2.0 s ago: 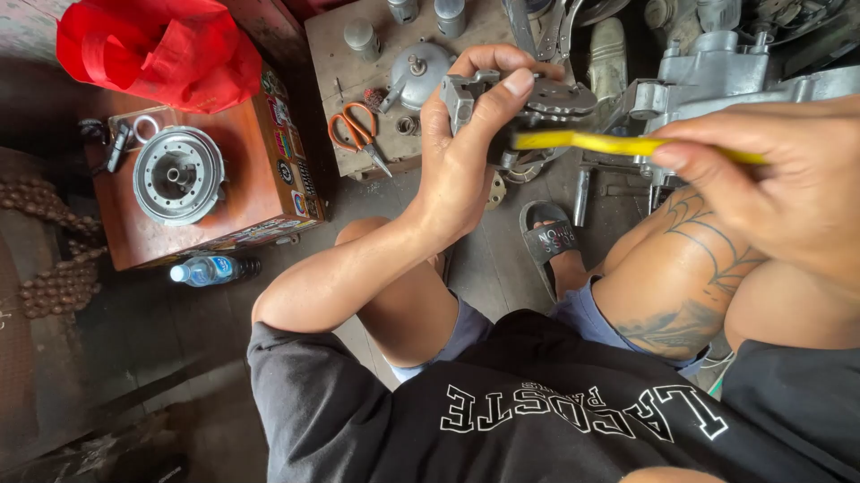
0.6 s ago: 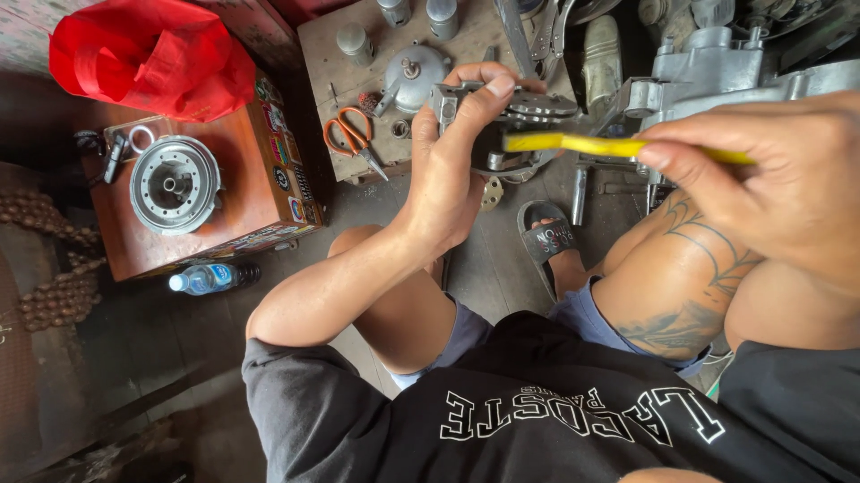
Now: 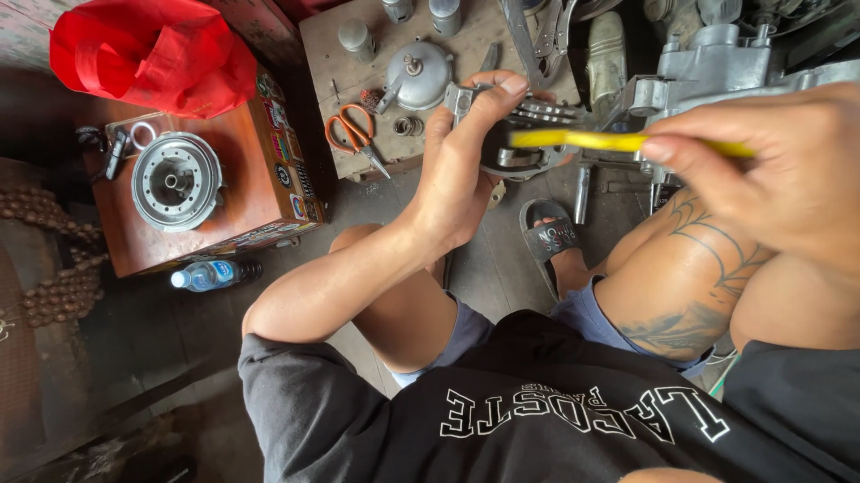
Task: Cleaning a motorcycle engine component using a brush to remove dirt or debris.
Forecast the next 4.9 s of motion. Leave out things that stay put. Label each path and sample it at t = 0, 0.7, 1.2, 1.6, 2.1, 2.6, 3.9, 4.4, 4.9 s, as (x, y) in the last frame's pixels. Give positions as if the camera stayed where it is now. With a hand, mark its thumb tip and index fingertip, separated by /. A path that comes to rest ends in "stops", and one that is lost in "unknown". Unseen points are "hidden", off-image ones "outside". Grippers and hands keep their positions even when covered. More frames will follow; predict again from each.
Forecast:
silver metal engine housing: (521, 123) (510, 118) (516, 118) (555, 106) (499, 113) (503, 107) (509, 131) (504, 127) (505, 135)
yellow-handled brush: (629, 142) (671, 123) (642, 122) (641, 105) (650, 90) (642, 125) (606, 184) (626, 144) (639, 130)
left hand: (517, 86)/(525, 93) (500, 65)/(507, 79) (508, 85)/(520, 58) (565, 150)/(556, 46) (453, 42)/(555, 63) (466, 37)/(512, 47) (508, 60)/(536, 109) (499, 53)/(544, 107) (504, 61)/(541, 105)
right hand: (643, 136)/(647, 129) (687, 117)/(680, 112) (669, 114)/(663, 119) (680, 105)/(664, 130) (692, 100)/(665, 125) (668, 118)/(659, 133) (619, 176)/(621, 161) (646, 134)/(640, 124) (657, 118)/(645, 110)

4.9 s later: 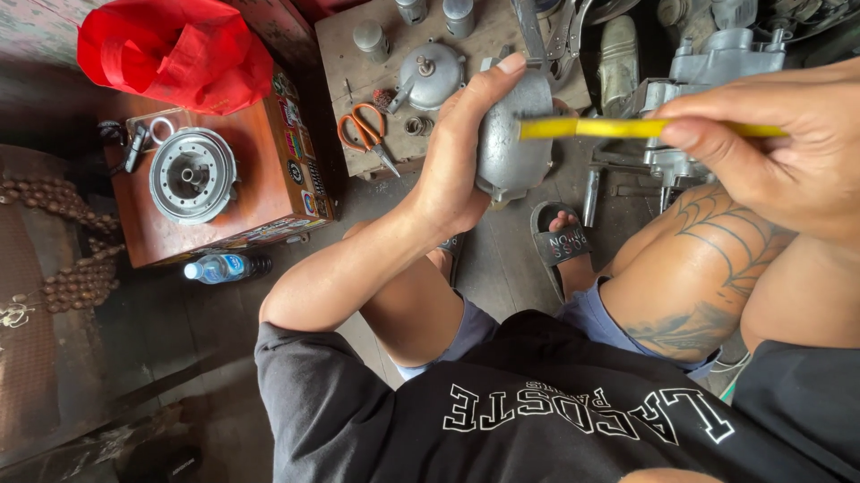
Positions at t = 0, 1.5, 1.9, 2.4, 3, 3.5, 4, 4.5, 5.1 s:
silver metal engine housing: (515, 131) (524, 143) (520, 130) (511, 117) (501, 119) (498, 118) (501, 115) (509, 119) (506, 111)
yellow-handled brush: (648, 129) (656, 154) (634, 161) (601, 179) (620, 157) (622, 152) (621, 156) (613, 175) (613, 162)
left hand: (515, 59)/(551, 103) (505, 62)/(536, 126) (488, 50)/(558, 108) (472, 45)/(545, 88) (455, 51)/(543, 92) (451, 49)/(538, 90) (459, 49)/(543, 95) (468, 53)/(540, 87) (463, 49)/(532, 81)
right hand: (665, 117)/(654, 109) (680, 151)/(659, 139) (658, 156)/(645, 140) (623, 173)/(619, 157) (649, 156)/(638, 129) (647, 149)/(638, 127) (646, 155)/(647, 133) (642, 183)/(631, 152) (634, 167)/(628, 140)

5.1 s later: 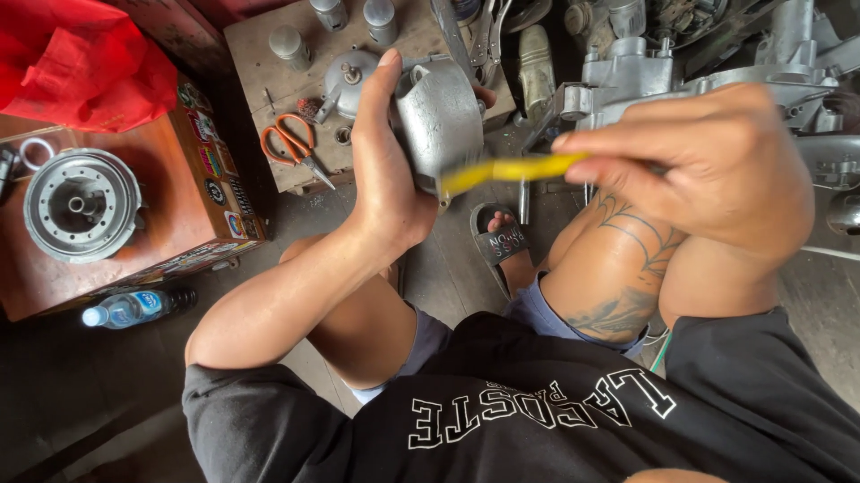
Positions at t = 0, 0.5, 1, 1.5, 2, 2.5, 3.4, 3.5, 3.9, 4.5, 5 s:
silver metal engine housing: (441, 119) (438, 123) (412, 115) (413, 114) (417, 115) (430, 116) (468, 135) (468, 134) (469, 137) (459, 134) (457, 133)
yellow-handled brush: (548, 166) (558, 164) (532, 176) (526, 178) (539, 172) (563, 165) (570, 167) (596, 105) (563, 174) (583, 122) (575, 132)
left hand: (390, 56)/(465, 89) (380, 55)/(464, 87) (342, 46)/(444, 75) (341, 47)/(453, 77) (350, 52)/(445, 75) (371, 47)/(464, 83) (422, 58)/(501, 110) (422, 56)/(502, 100) (424, 59)/(509, 118) (406, 55)/(474, 94) (407, 51)/(499, 107)
right hand: (568, 170)/(560, 144) (581, 164)/(574, 143) (557, 168)/(551, 156) (547, 168)/(545, 155) (553, 157)/(550, 147) (571, 150)/(568, 140) (582, 155)/(576, 145) (611, 101)/(604, 90) (575, 161)/(568, 147) (600, 114)/(587, 106) (588, 126)/(574, 111)

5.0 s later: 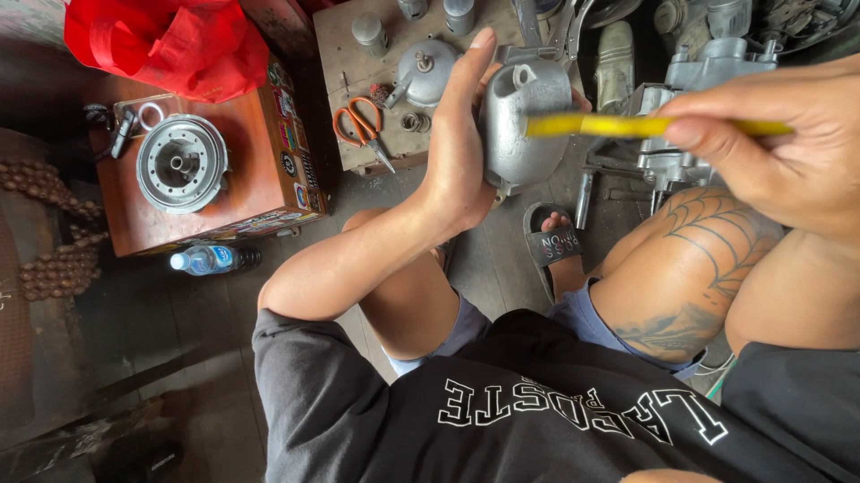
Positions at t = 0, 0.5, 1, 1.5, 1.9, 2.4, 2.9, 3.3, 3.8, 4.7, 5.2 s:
silver metal engine housing: (527, 118) (527, 120) (527, 124) (520, 113) (518, 111) (467, 53) (454, 51) (469, 45) (505, 55) (498, 54) (496, 57)
yellow-handled brush: (652, 127) (650, 151) (628, 172) (629, 153) (639, 136) (600, 114) (596, 108) (586, 102) (622, 104) (612, 101) (653, 62)
left hand: (489, 33)/(574, 94) (486, 36)/(573, 107) (488, 41)/(573, 114) (474, 36)/(558, 90) (478, 32)/(557, 82) (388, 28)/outside (365, 27)/outside (399, 28)/(416, 5) (465, 22)/outside (455, 23)/(460, 24) (429, 15)/(459, 14)
right hand: (666, 122)/(653, 106) (663, 149)/(646, 134) (643, 164)/(636, 145) (641, 143)/(639, 132) (651, 128)/(649, 113) (628, 116)/(636, 121) (635, 105)/(625, 138) (611, 109)/(612, 104) (642, 91)/(645, 88) (632, 92)/(635, 86) (683, 65)/(686, 55)

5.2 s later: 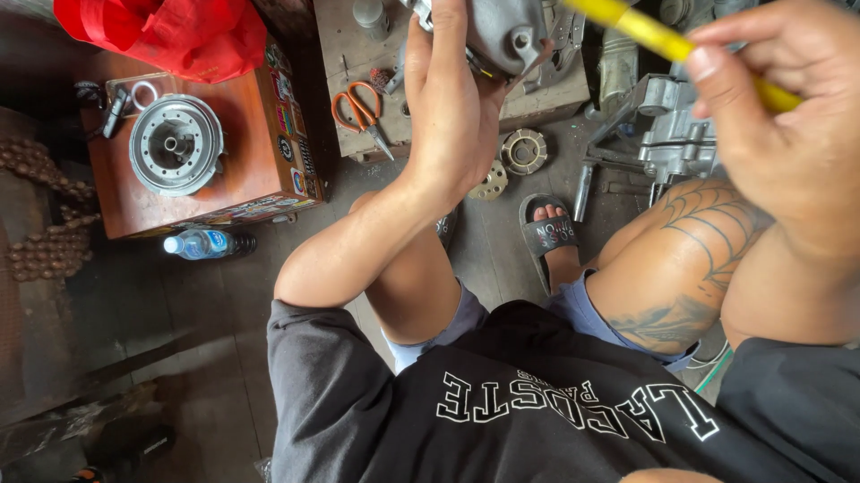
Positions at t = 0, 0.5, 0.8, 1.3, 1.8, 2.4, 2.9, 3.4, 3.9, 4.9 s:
silver metal engine housing: (508, 34) (525, 29) (534, 33) (552, 66) (566, 72) (558, 69) (556, 75) (575, 86) (581, 103) (560, 76)
yellow-handled brush: (668, 44) (617, 96) (617, 101) (668, 88) (705, 83) (697, 115) (746, 50) (723, 68) (695, 89) (734, 38)
left hand: outside outside/(484, 16) (510, 1)/outside (488, 5)/outside (626, 118)/(586, 52) (573, 114)/(552, 64) (578, 118)/(571, 71) (587, 136)/(574, 83) (583, 155)/(568, 106) (582, 115)/(564, 53)
right hand: (700, 47)/(703, 38) (649, 98)/(629, 82) (647, 90)/(629, 81) (694, 84)/(681, 64) (736, 84)/(726, 54) (719, 113)/(715, 93) (777, 87)/(768, 46) unknown

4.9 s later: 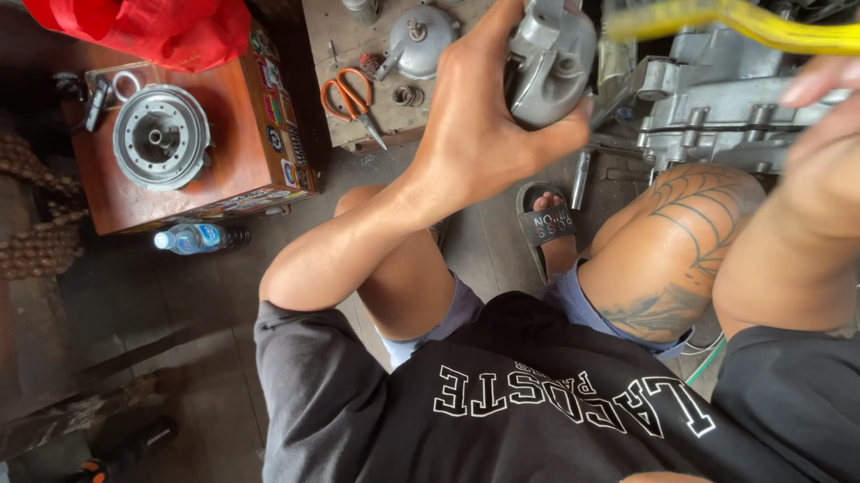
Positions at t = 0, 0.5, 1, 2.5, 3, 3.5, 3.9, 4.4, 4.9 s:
silver metal engine housing: (554, 64) (568, 76) (572, 96) (594, 121) (593, 138) (602, 122) (589, 131) (586, 127) (594, 128)
yellow-handled brush: (742, 19) (710, 83) (704, 45) hidden (696, 90) (705, 86) (709, 76) (700, 88) (707, 90)
left hand: (577, 107)/(559, 39) (583, 119)/(564, 66) (585, 137)/(599, 82) (593, 166)/(606, 121) (598, 180)/(595, 134) (624, 179)/(609, 118) (607, 177)/(589, 123) (599, 176)/(591, 117) (615, 177)/(599, 118)
right hand: outside/(838, 73) (843, 77)/(761, 62) outside/(808, 38) unknown

